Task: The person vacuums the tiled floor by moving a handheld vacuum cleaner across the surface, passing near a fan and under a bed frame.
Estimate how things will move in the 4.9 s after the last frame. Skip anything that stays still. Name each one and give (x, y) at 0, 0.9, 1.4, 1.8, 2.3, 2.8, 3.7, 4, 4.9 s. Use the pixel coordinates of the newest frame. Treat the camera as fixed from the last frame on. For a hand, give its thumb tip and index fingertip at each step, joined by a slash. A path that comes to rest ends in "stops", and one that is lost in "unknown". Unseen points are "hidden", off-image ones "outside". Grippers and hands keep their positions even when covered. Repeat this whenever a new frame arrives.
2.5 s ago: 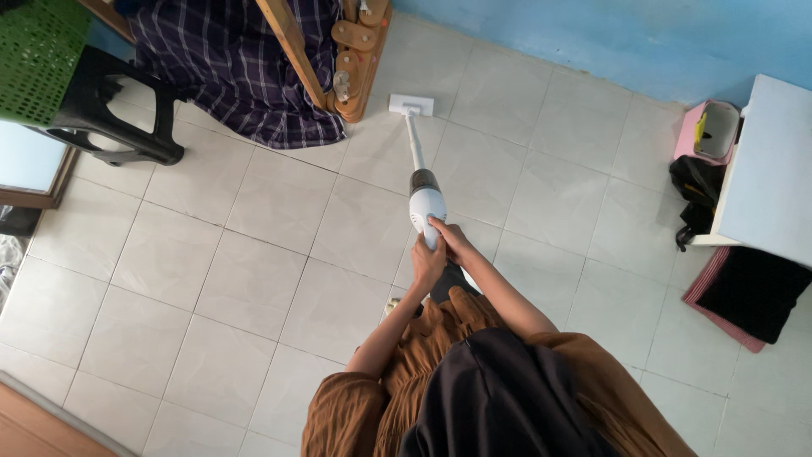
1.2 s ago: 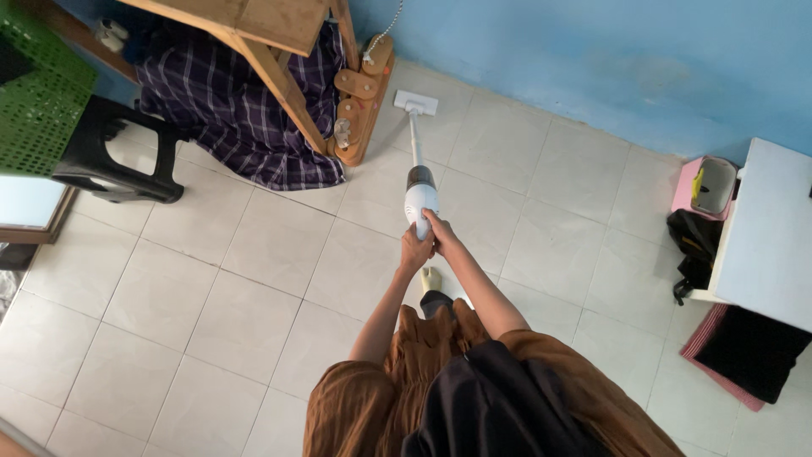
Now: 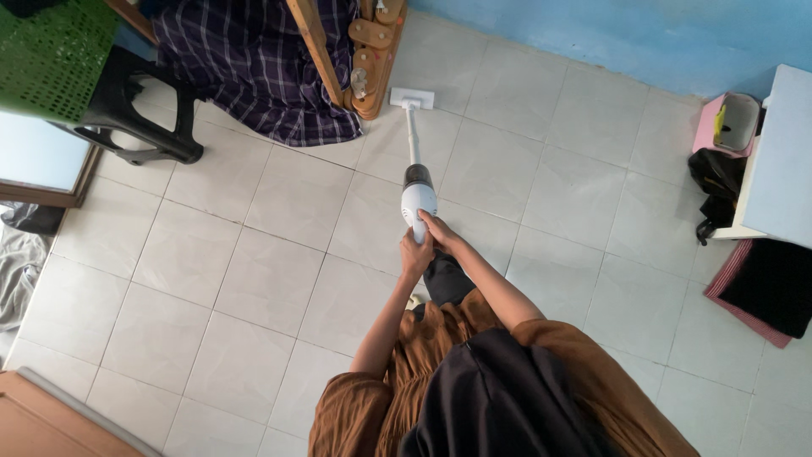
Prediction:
white stick vacuum cleaner: (417, 179) (423, 115) (420, 136) (412, 190) (414, 245) (448, 214) (499, 141) (490, 153) (459, 245)
left hand: (429, 231)/(424, 234) (435, 160)/(429, 165) (433, 185)/(425, 187) (424, 242)/(417, 242) (410, 311)/(409, 306) (442, 276)/(439, 273) (489, 188)/(482, 187) (480, 199)/(474, 202) (430, 302)/(427, 300)
right hand: (419, 208)/(412, 223) (427, 142)/(419, 158) (424, 166)/(416, 181) (416, 222)/(408, 233) (405, 280)/(394, 288) (439, 243)/(427, 249) (493, 167)/(475, 177) (486, 180)/(468, 188) (439, 272)/(425, 274)

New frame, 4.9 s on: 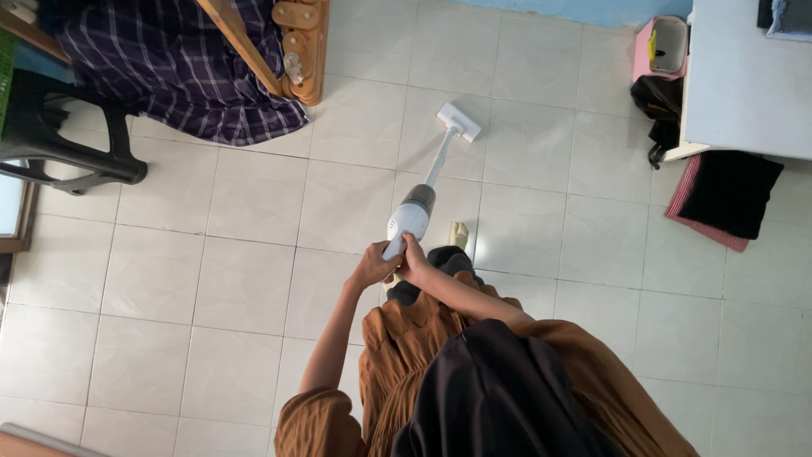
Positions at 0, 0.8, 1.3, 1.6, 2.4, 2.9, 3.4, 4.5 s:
white stick vacuum cleaner: (420, 199) (486, 134) (480, 143) (467, 177) (500, 168) (540, 123) (501, 146) (400, 221)
left hand: (398, 258)/(395, 258) (483, 178)/(476, 180) (480, 186)/(471, 190) (456, 226)/(452, 231) (502, 222)/(495, 224) (566, 181)/(558, 165) (517, 202)/(512, 195) (452, 256)/(441, 250)
right hand: (405, 232)/(393, 238) (488, 154)/(473, 166) (482, 165)/(464, 178) (459, 206)/(443, 217) (499, 197)/(486, 215) (560, 148)/(542, 163) (497, 191)/(498, 195) (429, 262)/(436, 258)

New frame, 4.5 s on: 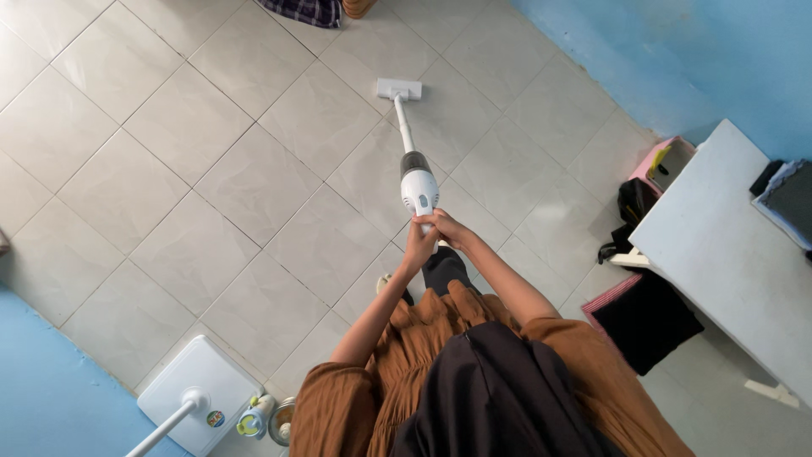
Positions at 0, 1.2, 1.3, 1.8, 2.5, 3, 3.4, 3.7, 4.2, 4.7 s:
white stick vacuum cleaner: (415, 166) (427, 190) (429, 196) (430, 252) (393, 254) (362, 224) (403, 243) (439, 296) (452, 333) (411, 273)
left hand: (437, 227)/(431, 216) (470, 254)/(456, 236) (472, 261)/(460, 240) (499, 306)/(475, 287) (465, 290)/(443, 274) (422, 257)/(412, 249) (470, 274)/(454, 267) (513, 324)/(496, 318) (527, 366)/(511, 356) (474, 321)/(469, 307)
right hand: (415, 217)/(421, 219) (442, 235)/(443, 239) (445, 239)/(446, 244) (463, 291)/(466, 293) (432, 282)/(434, 282) (391, 256)/(394, 247) (438, 277)/(440, 261) (479, 323)/(477, 306) (484, 350)/(486, 332) (445, 300)/(452, 284)

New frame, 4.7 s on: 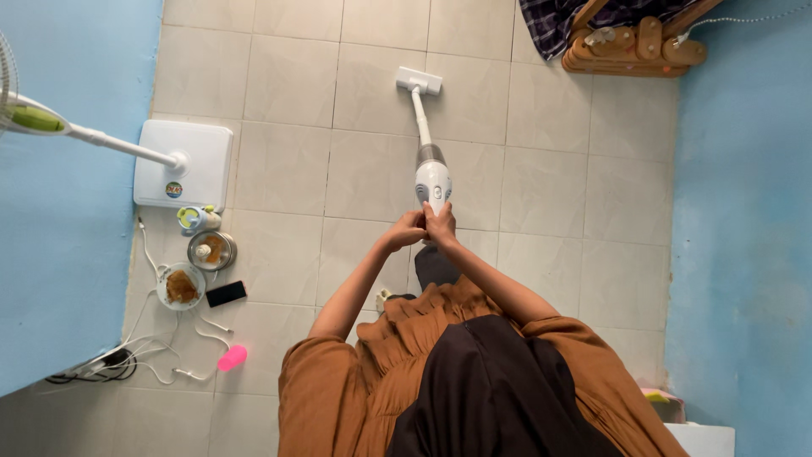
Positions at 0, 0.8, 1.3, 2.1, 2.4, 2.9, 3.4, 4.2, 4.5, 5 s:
white stick vacuum cleaner: (430, 157) (452, 123) (434, 180) (422, 173) (433, 134) (453, 96) (449, 132) (440, 216) (428, 193) (428, 129)
left hand: (428, 235)/(435, 225) (464, 196)/(460, 191) (442, 247)/(431, 238) (423, 228)/(417, 228) (434, 182)/(427, 185) (453, 141)/(449, 149) (446, 179)/(441, 188) (461, 274)/(450, 275) (462, 245)/(448, 244) (461, 187)/(457, 178)
right hand: (427, 204)/(441, 207) (449, 168)/(460, 168) (435, 209)/(422, 226) (417, 202)/(404, 211) (430, 164)/(416, 174) (444, 126)/(432, 141) (433, 165)/(421, 182) (442, 251)/(430, 265) (442, 226)/(435, 241) (448, 157)/(442, 174)

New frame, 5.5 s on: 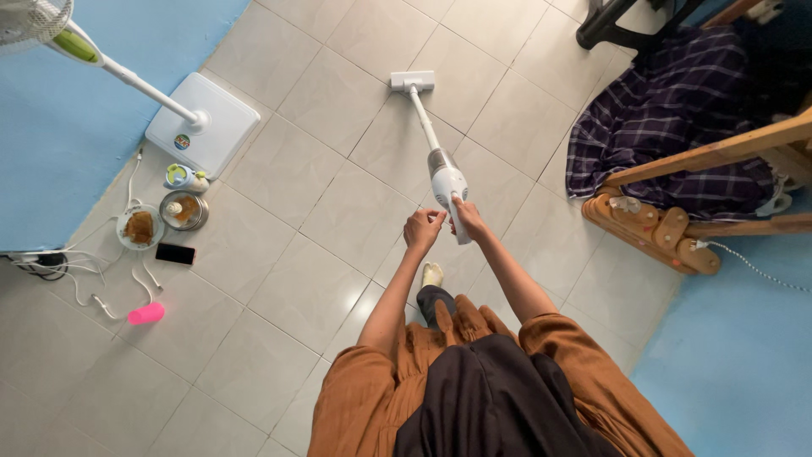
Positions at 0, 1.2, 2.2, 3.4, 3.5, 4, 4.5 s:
white stick vacuum cleaner: (440, 163) (388, 272) (341, 187) (329, 247) (323, 242) (308, 199) (286, 151)
left hand: (445, 212)/(439, 216) (411, 299)/(423, 313) (361, 205)/(377, 219) (362, 264)/(383, 280) (355, 261)/(376, 276) (338, 214)/(361, 229) (314, 161)/(341, 173)
right hand: (452, 191)/(448, 209) (413, 305)/(412, 322) (366, 206)/(371, 227) (367, 266)/(373, 285) (361, 261)/(366, 280) (344, 215)/(350, 234) (316, 162)/(327, 182)

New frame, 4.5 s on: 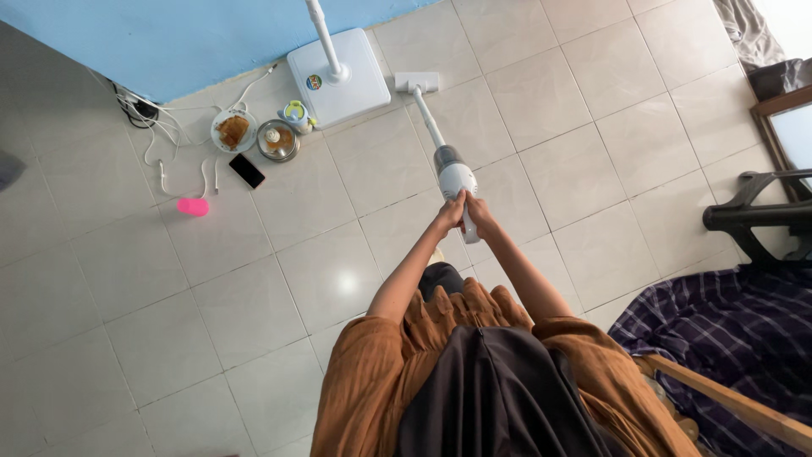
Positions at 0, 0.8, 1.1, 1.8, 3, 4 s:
white stick vacuum cleaner: (448, 160) (454, 156) (451, 185) (473, 159) (464, 194) (401, 232)
left hand: (464, 186)/(471, 208) (471, 183)/(480, 202) (472, 214)/(478, 237) (499, 186)/(508, 205) (483, 220)/(480, 232) (416, 270)/(421, 282)
right hand: (464, 188)/(457, 208) (470, 186)/(466, 207) (471, 217)/(464, 238) (502, 190)/(499, 212) (481, 221)/(472, 241) (413, 274)/(415, 292)

